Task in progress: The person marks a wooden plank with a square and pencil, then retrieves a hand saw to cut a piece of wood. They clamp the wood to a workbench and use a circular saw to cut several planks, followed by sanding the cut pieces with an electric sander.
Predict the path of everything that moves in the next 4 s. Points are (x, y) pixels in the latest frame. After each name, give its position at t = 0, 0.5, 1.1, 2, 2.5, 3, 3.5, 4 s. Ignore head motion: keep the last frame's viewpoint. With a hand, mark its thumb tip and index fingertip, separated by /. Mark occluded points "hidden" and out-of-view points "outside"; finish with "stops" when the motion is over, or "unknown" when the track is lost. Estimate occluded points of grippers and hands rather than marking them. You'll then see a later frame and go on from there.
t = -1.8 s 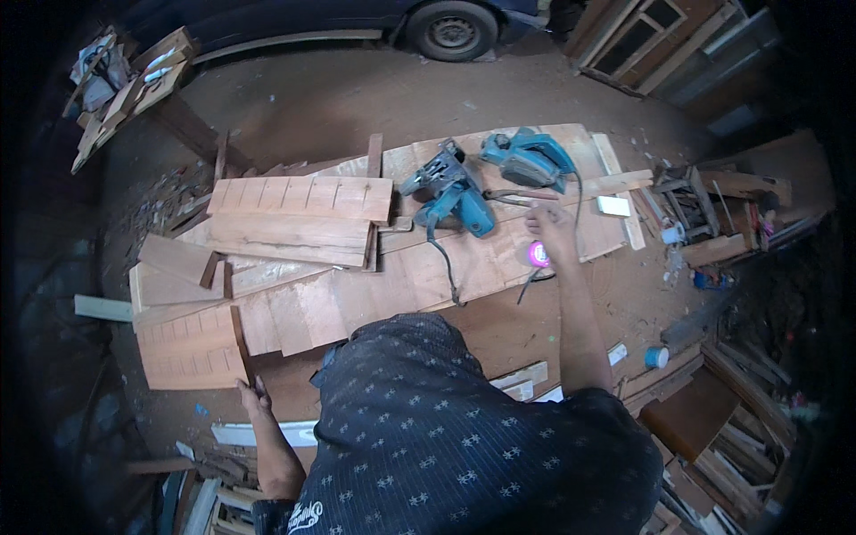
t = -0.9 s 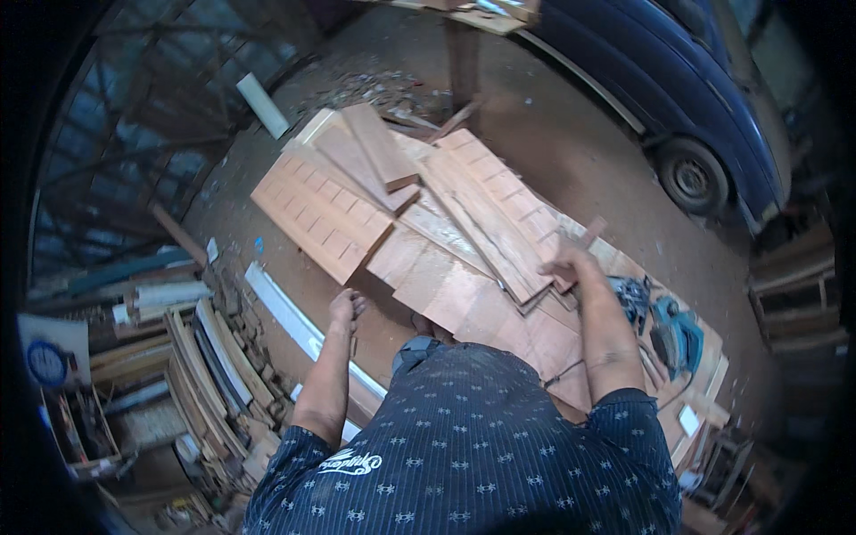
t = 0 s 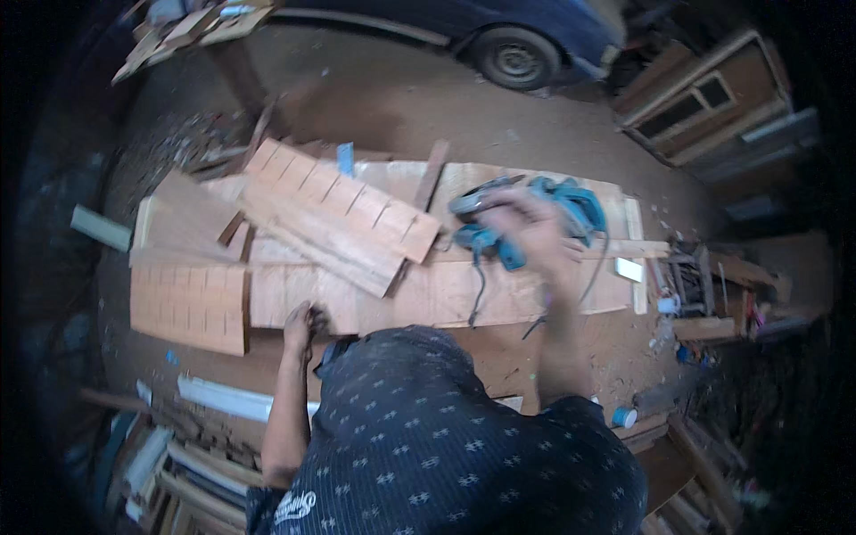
wide glued wooden panel: (189, 305) (189, 305) (188, 303) (176, 298) (192, 287) (229, 321) (210, 319) (172, 313)
teal electric planer: (572, 207) (568, 210) (600, 245) (354, 227) (357, 231) (357, 229) (352, 228) (348, 232)
left hand: (307, 306)/(317, 308) (271, 353)/(279, 353) (233, 332)/(240, 329) (261, 316)/(233, 312) (230, 328)/(212, 345) (273, 357)/(276, 364) (205, 377)/(215, 359) (147, 388)/(154, 368)
right hand: (487, 217)/(485, 195) (588, 212)/(591, 197) (639, 255)/(647, 236) (352, 220)/(361, 204) (355, 227)/(363, 210) (352, 227)/(358, 209) (338, 229)/(345, 216) (333, 229)/(339, 228)

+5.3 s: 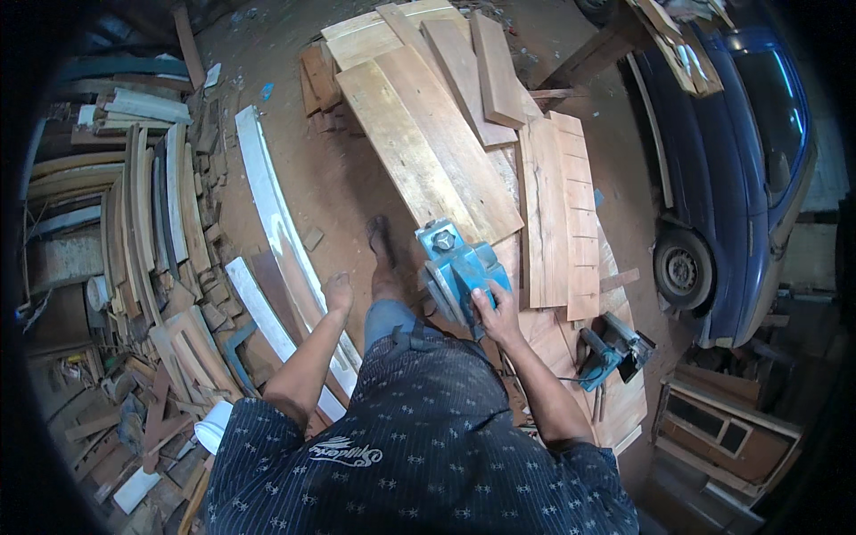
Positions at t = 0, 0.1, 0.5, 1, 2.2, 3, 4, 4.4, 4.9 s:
wide glued wooden panel: (428, 147) (428, 147) (428, 147) (442, 136) (424, 161) (420, 136) (416, 157) (416, 135) (418, 139)
teal electric planer: (461, 274) (454, 262) (429, 217) (390, 152) (377, 110) (460, 235) (375, 79) (452, 189) (472, 213)
left hand: (345, 268)/(346, 272) (348, 263)/(347, 262) (379, 186)/(373, 182) (448, 253)/(440, 251) (425, 244)/(426, 250) (377, 219)/(383, 225) (395, 191)/(396, 194) (368, 147)/(359, 150) (378, 144)/(366, 140)
right hand: (476, 290)/(474, 289) (468, 277)/(467, 278) (445, 220)/(445, 233) (406, 141)/(408, 161) (382, 88)/(384, 109) (475, 229)/(475, 243) (376, 53)/(379, 78) (459, 180)/(457, 197) (485, 210)/(482, 224)

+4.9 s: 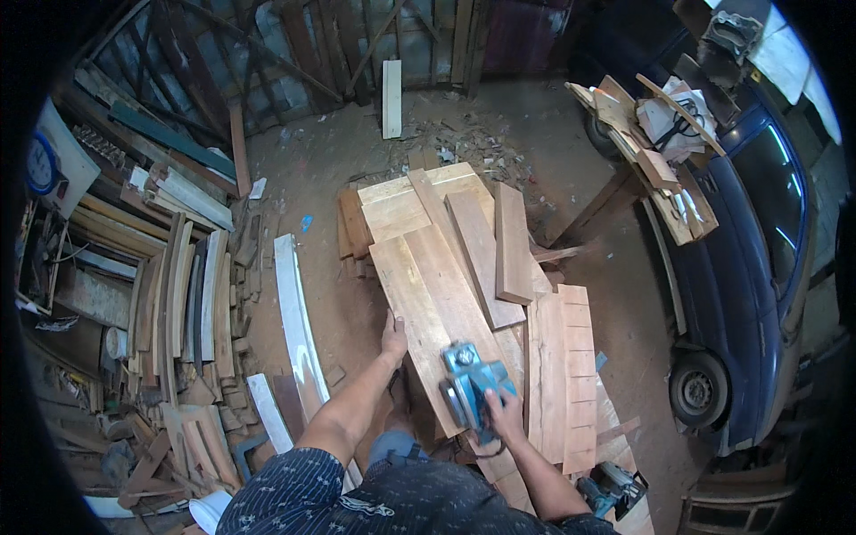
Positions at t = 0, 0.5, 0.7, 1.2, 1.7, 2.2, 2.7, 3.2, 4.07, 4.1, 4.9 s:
wide glued wooden panel: (436, 316) (431, 334) (425, 329) (431, 321) (431, 321) (424, 329) (429, 328) (427, 337) (429, 345) (428, 344) (424, 327)
teal electric planer: (477, 391) (411, 257) (400, 229) (460, 344) (498, 435) (497, 435) (471, 400) (427, 280) (431, 295) (435, 303) (474, 385)
left hand: (400, 318)/(391, 310) (402, 327)/(389, 317) (401, 327)/(388, 314) (447, 321)/(440, 301) (483, 411)/(490, 390) (410, 375)/(412, 379) (400, 347)/(384, 338) (406, 354)/(385, 342) (399, 343)/(380, 334) (399, 339)/(379, 330) (404, 312)/(372, 302)
right hand: (488, 390)/(486, 399) (420, 241)/(424, 260) (408, 210)/(408, 234) (465, 337)/(461, 354) (508, 435)/(501, 445) (514, 447)/(504, 456) (484, 403)/(477, 414) (439, 265)/(435, 288) (444, 277)/(439, 298) (448, 286)/(443, 307) (489, 387)/(487, 403)

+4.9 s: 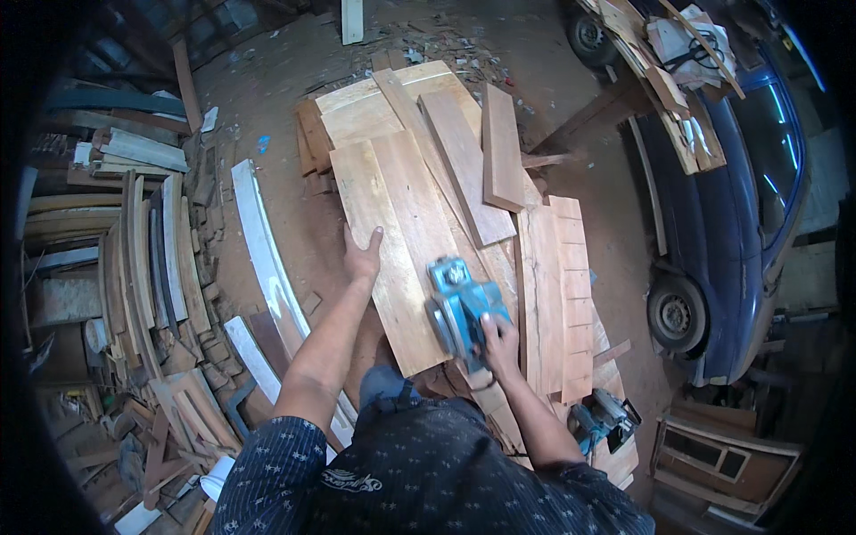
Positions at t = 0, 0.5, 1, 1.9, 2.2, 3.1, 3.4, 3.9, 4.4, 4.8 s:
wide glued wooden panel: (404, 243) (402, 250) (402, 250) (404, 246) (407, 248) (382, 254) (359, 251) (303, 259) (394, 255) (391, 238)
teal electric planer: (467, 313) (408, 161) (408, 149) (464, 289) (482, 339) (539, 292) (541, 278) (542, 280) (542, 280) (549, 276)
left hand: (381, 230)/(344, 222) (382, 235)/(347, 228) (382, 237)/(349, 230) (391, 300)/(395, 307) (393, 299)/(397, 307) (361, 301)/(352, 299) (315, 305)/(291, 295) (219, 233)/(229, 183) (367, 328)/(378, 326) (335, 272)/(354, 268)
right hand: (484, 316)/(482, 332) (420, 132)/(421, 156) (417, 119)/(416, 145) (480, 275)/(471, 293) (494, 335)/(483, 346) (546, 284)/(544, 284) (549, 259)/(566, 250) (397, 320)/(406, 280) (430, 269)/(426, 275) (511, 234)/(523, 222)

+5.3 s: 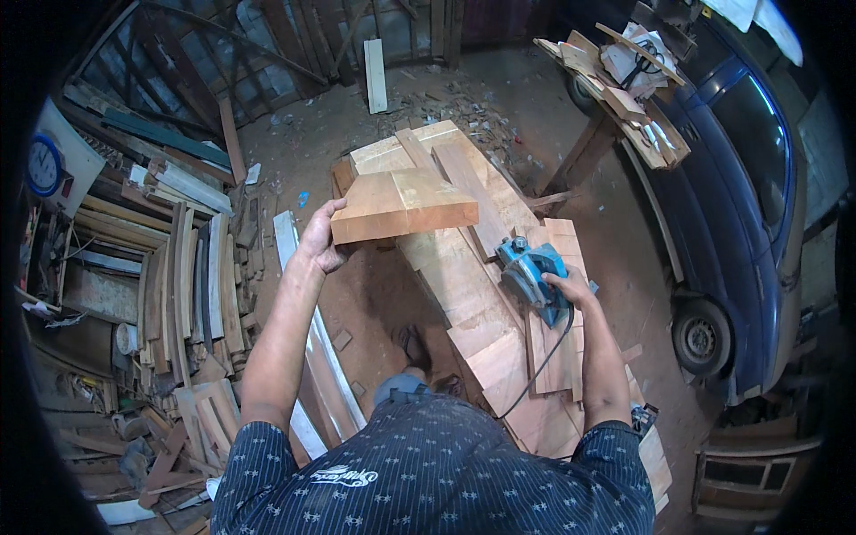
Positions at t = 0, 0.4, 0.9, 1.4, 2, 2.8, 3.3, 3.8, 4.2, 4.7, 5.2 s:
wide glued wooden panel: (401, 205) (404, 203) (411, 264) (427, 261) (431, 260) (424, 262) (418, 259) (418, 264) (417, 255) (418, 265) (419, 264)
teal electric planer: (534, 277) (525, 295) (530, 349) (502, 379) (495, 382) (468, 336) (446, 283) (416, 211) (402, 174) (415, 200) (469, 308)
left hand: (341, 200)/(364, 205) (339, 193)/(364, 198) (382, 306)/(397, 309) (454, 336)/(449, 314) (478, 361)/(484, 342) (401, 283)/(380, 276) (404, 288)/(383, 278) (407, 294)/(383, 284) (408, 294)/(386, 286) (404, 291)/(384, 283) (405, 245)/(368, 241)
right hand: (545, 277)/(547, 274) (535, 282)/(538, 286) (557, 341)/(542, 355) (519, 381)/(515, 391) (504, 389)/(502, 389) (479, 334)/(476, 347) (453, 268)/(452, 284) (419, 189)/(420, 210) (404, 147)/(405, 170) (419, 176)/(420, 198) (476, 299)/(475, 314)

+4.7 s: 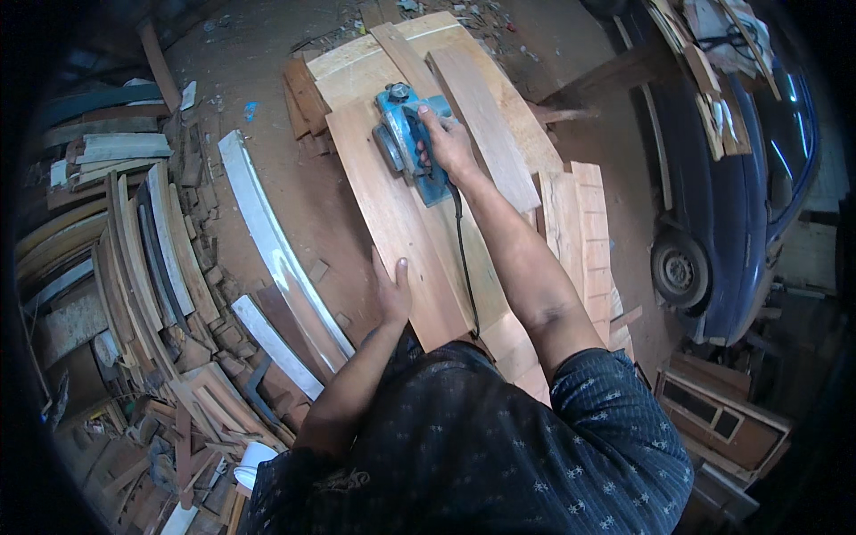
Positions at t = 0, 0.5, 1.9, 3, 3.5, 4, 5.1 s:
wide glued wooden panel: (417, 225) (415, 214) (416, 214) (412, 214) (409, 219) (425, 222) (419, 186)
teal electric planer: (412, 139) (488, 283) (414, 104) (479, 228) (509, 305) (521, 348) (588, 305)
left hand: (403, 261)/(374, 247) (398, 197)/(345, 191) (401, 202)/(348, 193) (399, 215)/(354, 209) (404, 273)/(382, 267) (415, 299)/(416, 297) (306, 296)/(349, 232)
right hand: (422, 110)/(420, 138) (502, 289)/(497, 300) (423, 72)/(425, 98) (490, 218)/(485, 241) (518, 302)/(508, 312) (533, 345)/(522, 353) (613, 291)/(601, 292)

